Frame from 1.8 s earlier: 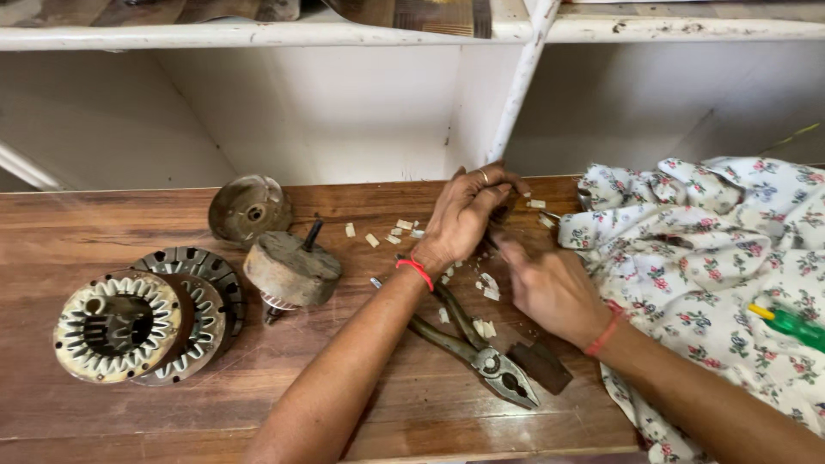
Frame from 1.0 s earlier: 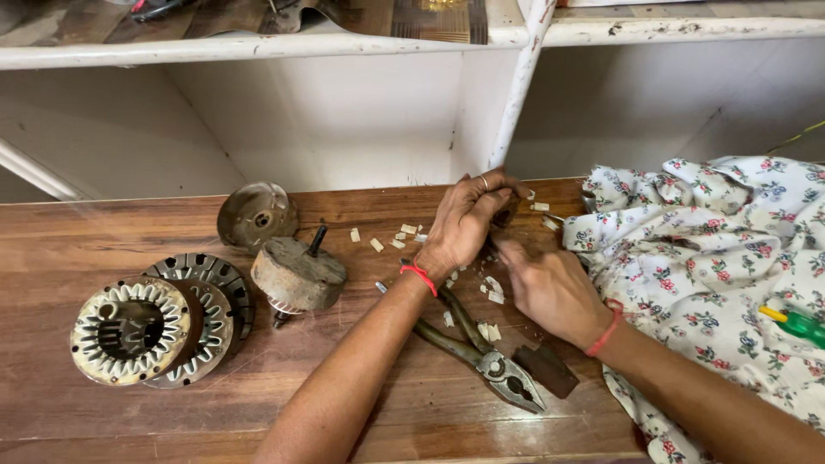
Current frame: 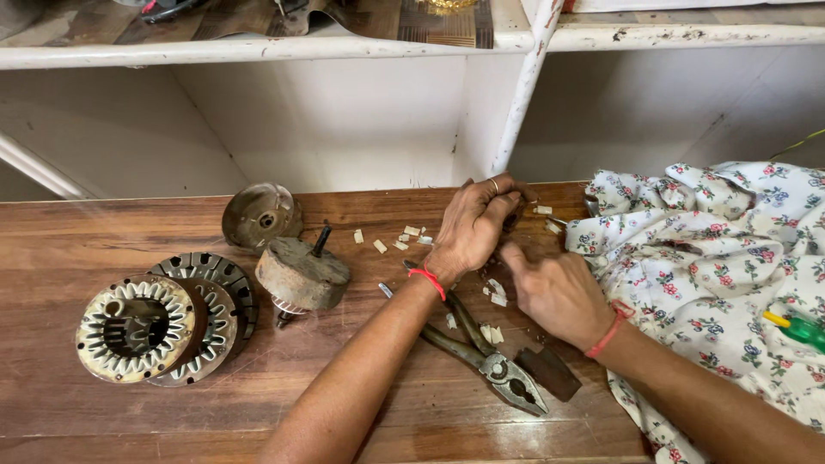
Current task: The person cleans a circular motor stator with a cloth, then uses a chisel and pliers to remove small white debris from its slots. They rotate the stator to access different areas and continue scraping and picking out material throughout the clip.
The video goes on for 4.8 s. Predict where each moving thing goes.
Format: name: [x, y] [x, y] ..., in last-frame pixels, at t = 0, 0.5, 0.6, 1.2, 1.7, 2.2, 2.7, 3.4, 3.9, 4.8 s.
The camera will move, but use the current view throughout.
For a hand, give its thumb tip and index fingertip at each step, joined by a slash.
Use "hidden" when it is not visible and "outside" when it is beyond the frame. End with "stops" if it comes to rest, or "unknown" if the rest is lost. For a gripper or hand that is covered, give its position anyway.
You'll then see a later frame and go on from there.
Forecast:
flat metal chisel blade: [498, 251] [502, 247] [499, 244] [510, 248] [513, 249] [513, 247] [511, 247] [511, 247] [513, 248] [526, 240]
left hand: [512, 196]/[520, 197] [511, 191]/[517, 194] [508, 194]/[517, 197] [511, 191]/[519, 196] [510, 191]/[522, 195] [510, 192]/[524, 193] [509, 191]/[519, 193] [510, 191]/[518, 192] [508, 197]/[530, 179] [502, 199]/[523, 177]
right hand: [529, 273]/[516, 258] [530, 271]/[514, 250] [522, 268]/[512, 244] [519, 261]/[513, 243] [519, 262]/[512, 245] [519, 259]/[513, 241] [518, 258]/[512, 240] [519, 258]/[513, 242] [520, 257]/[511, 239] [535, 255]/[530, 231]

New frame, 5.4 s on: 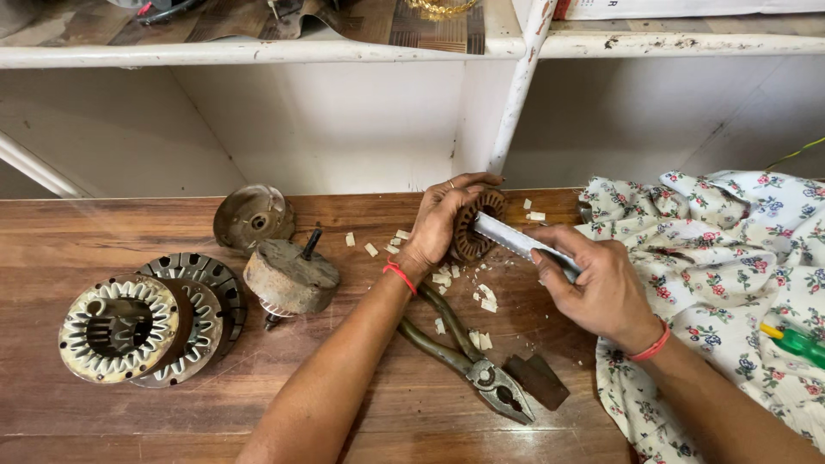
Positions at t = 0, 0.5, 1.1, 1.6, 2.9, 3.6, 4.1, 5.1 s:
small rusty slotted stator ring: [478, 226] [478, 225] [476, 225] [476, 226] [453, 227] [469, 230] [460, 219] [451, 204]
combination pliers: [469, 365] [469, 365] [469, 365] [469, 365] [478, 336] [595, 230] [522, 262] [568, 237]
flat metal chisel blade: [525, 244] [531, 253] [561, 260] [551, 239] [522, 224] stops
left hand: [469, 193]/[494, 179] [465, 193]/[490, 182] [465, 192]/[490, 181] [472, 194]/[488, 179] [444, 190]/[447, 192] [481, 197]/[484, 196] [442, 169]/[455, 190] [425, 157]/[443, 155]
right hand: [543, 265]/[533, 239] [548, 265]/[553, 264] [554, 267]/[574, 269] [568, 250]/[586, 257] [505, 360]/[495, 336] [580, 218]/[592, 172] [530, 287]/[547, 254] [606, 284]/[570, 254]

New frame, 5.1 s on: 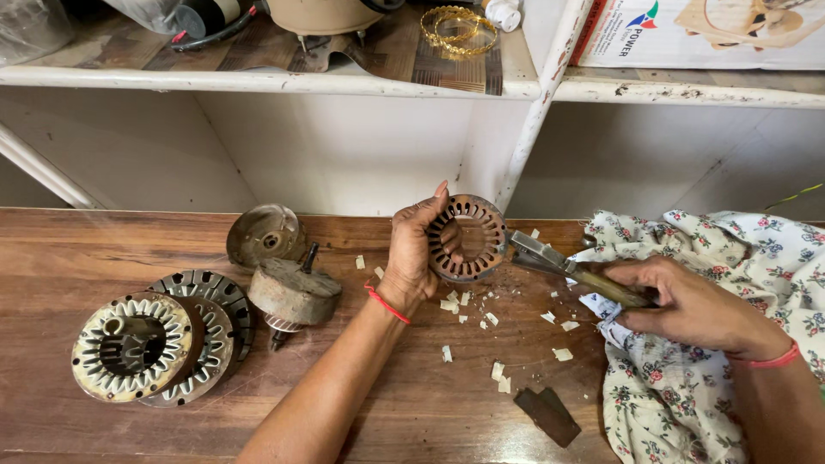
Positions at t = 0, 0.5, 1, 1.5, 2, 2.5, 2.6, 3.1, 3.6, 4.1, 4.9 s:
small rusty slotted stator ring: [465, 238] [470, 241] [486, 255] [479, 248] [479, 248] [477, 247] [477, 246] [482, 252] [482, 251] [484, 257] [500, 269]
combination pliers: [580, 273] [589, 279] [589, 278] [588, 279] [586, 279] [585, 282] [585, 282] [588, 292] [585, 295] [588, 296] [590, 306]
left hand: [440, 191]/[458, 190] [442, 188]/[447, 212] [463, 204]/[478, 211] [453, 200]/[470, 197] [453, 202]/[458, 224] [449, 197]/[455, 220] [447, 196]/[454, 219] [459, 209]/[471, 205] [465, 206]/[475, 211] [471, 209]/[478, 221] [489, 222]/[498, 235]
right hand: [619, 324]/[582, 291] [629, 340]/[607, 312] [622, 334]/[597, 308] [629, 337]/[624, 322] [623, 336]/[620, 321] [624, 333]/[610, 309] [623, 330]/[599, 294] [609, 330]/[583, 270] [607, 334]/[595, 283] [596, 329]/[599, 303] [580, 326]/[593, 297]

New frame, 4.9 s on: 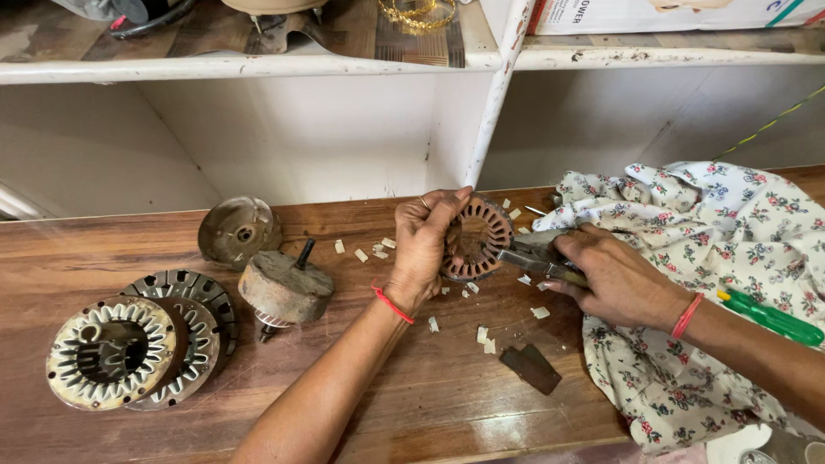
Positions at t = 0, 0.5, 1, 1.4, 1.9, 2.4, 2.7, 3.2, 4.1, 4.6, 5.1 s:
small rusty slotted stator ring: [474, 238] [478, 240] [488, 245] [482, 245] [464, 230] [447, 221] [446, 221] [445, 223] [459, 223] [459, 215] [472, 220]
combination pliers: [558, 267] [556, 271] [550, 280] [551, 279] [547, 245] [559, 241] [554, 274] [537, 314] stops
flat metal chisel blade: [541, 238] [541, 238] [541, 238] [541, 238] [541, 238] [541, 238] [541, 238] [538, 244] [563, 197] [535, 220] [518, 222]
left hand: [461, 194]/[470, 206] [473, 196]/[475, 207] [505, 212]/[503, 215] [495, 204]/[495, 207] [427, 201]/[441, 218] [407, 172]/[420, 204] [405, 171]/[418, 202] [413, 177]/[422, 205] [434, 181]/[445, 198] [450, 183]/[450, 179] [471, 190]/[479, 175]
right hand: [550, 287]/[560, 259] [553, 287]/[562, 260] [582, 299]/[557, 262] [564, 292]/[558, 262] [534, 264]/[555, 249] [597, 260]/[579, 239] [600, 281]/[579, 267] [540, 253]/[558, 238] [547, 211]/[553, 206] [531, 235]/[521, 223] [527, 242]/[512, 224]

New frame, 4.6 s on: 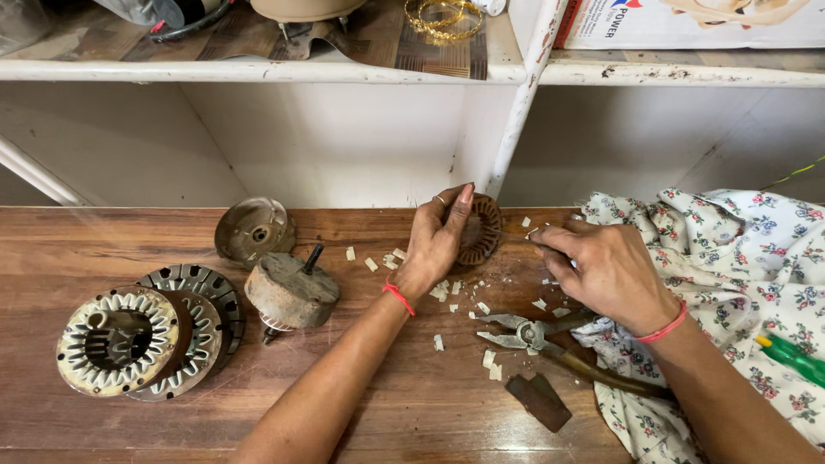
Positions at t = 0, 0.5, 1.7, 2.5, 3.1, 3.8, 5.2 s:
small rusty slotted stator ring: [476, 229] [487, 236] [487, 242] [488, 240] [488, 241] [494, 237] [508, 249]
flat metal chisel blade: [548, 240] [530, 241] [529, 259] [552, 256] [614, 224] [602, 296] [674, 239]
white floral cloth: [715, 309] [715, 309] [715, 309] [715, 309] [715, 309] [715, 309] [708, 338]
left hand: [468, 196]/[470, 192] [488, 204]/[498, 189] [502, 215]/[513, 202] [491, 212]/[509, 201] [486, 207]/[504, 197] [492, 212]/[503, 194] [524, 248]/[525, 214]
right hand: [551, 255]/[541, 242] [546, 262]/[530, 242] [559, 279]/[554, 265] [578, 279]/[578, 257] [627, 237]/[623, 222] [625, 246]/[615, 229] [695, 222]/[718, 214]

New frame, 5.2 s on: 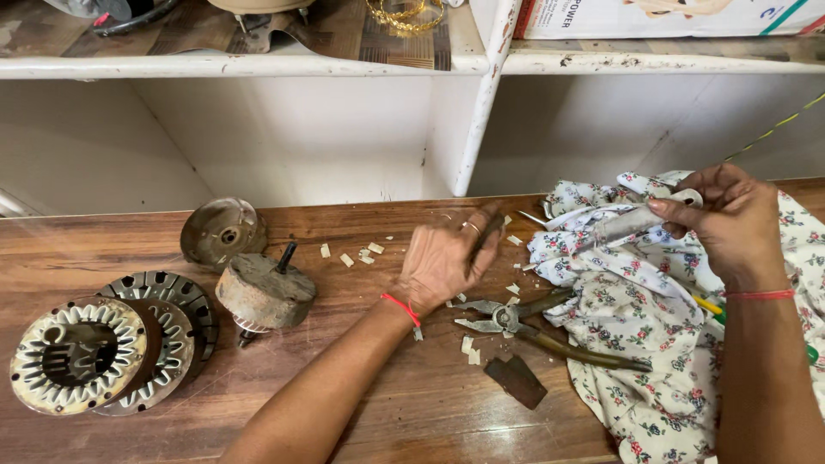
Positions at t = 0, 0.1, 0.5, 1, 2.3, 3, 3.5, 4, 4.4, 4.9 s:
small rusty slotted stator ring: [482, 236] [489, 240] [482, 249] [482, 249] [482, 249] [482, 249] [482, 249] [482, 249] [469, 247] [448, 238]
flat metal chisel blade: [638, 220] [636, 232] [621, 256] [612, 258] [694, 224] [681, 272] [614, 253] [721, 280] [604, 181] [501, 249]
white floral cloth: [670, 312] [673, 311] [674, 316] [687, 318] [692, 314] [688, 315] [683, 338] [689, 321] [672, 304] [672, 304]
left hand: [497, 235]/[498, 201] [502, 240]/[503, 207] [497, 283]/[532, 241] [517, 273]/[562, 260] [523, 281]/[559, 254] [524, 282]/[559, 251] [527, 283]/[565, 252] [525, 286]/[559, 254] [471, 202]/[470, 176] [451, 204]/[460, 211]
right hand: [657, 204]/[677, 195] [647, 211]/[669, 200] [633, 252]/[644, 254] [623, 260]/[627, 257] [701, 227]/[702, 227] [699, 276]/[700, 268] [650, 287]/[640, 262] [760, 281]/[740, 273] [626, 193]/[629, 185] [516, 257]/[514, 250]

